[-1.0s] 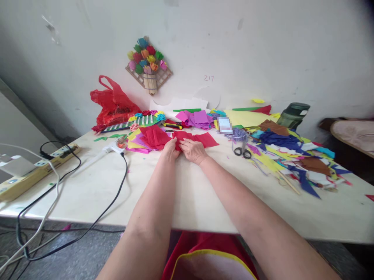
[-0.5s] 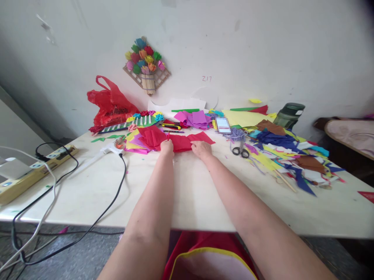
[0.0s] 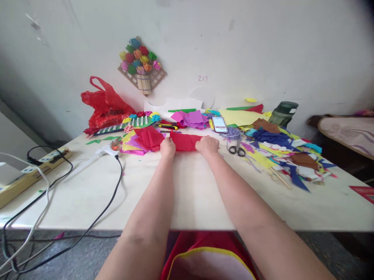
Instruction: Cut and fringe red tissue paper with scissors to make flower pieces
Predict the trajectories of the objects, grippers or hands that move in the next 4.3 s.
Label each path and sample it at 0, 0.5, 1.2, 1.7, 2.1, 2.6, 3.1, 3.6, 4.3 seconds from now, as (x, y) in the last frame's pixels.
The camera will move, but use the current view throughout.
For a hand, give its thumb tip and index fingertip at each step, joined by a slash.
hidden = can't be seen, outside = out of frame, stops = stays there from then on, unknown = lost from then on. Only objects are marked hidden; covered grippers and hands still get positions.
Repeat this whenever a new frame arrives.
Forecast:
red tissue paper strip: (189, 142) (191, 146) (197, 145) (196, 144) (196, 145) (195, 145) (200, 144) stops
left hand: (170, 139)/(173, 141) (174, 140)/(175, 142) (173, 143)/(172, 144) (173, 143)/(172, 144) (182, 144)/(172, 145) (180, 144)/(174, 143) (189, 144)/(179, 143) (186, 143)/(182, 141) (188, 144)/(184, 143)

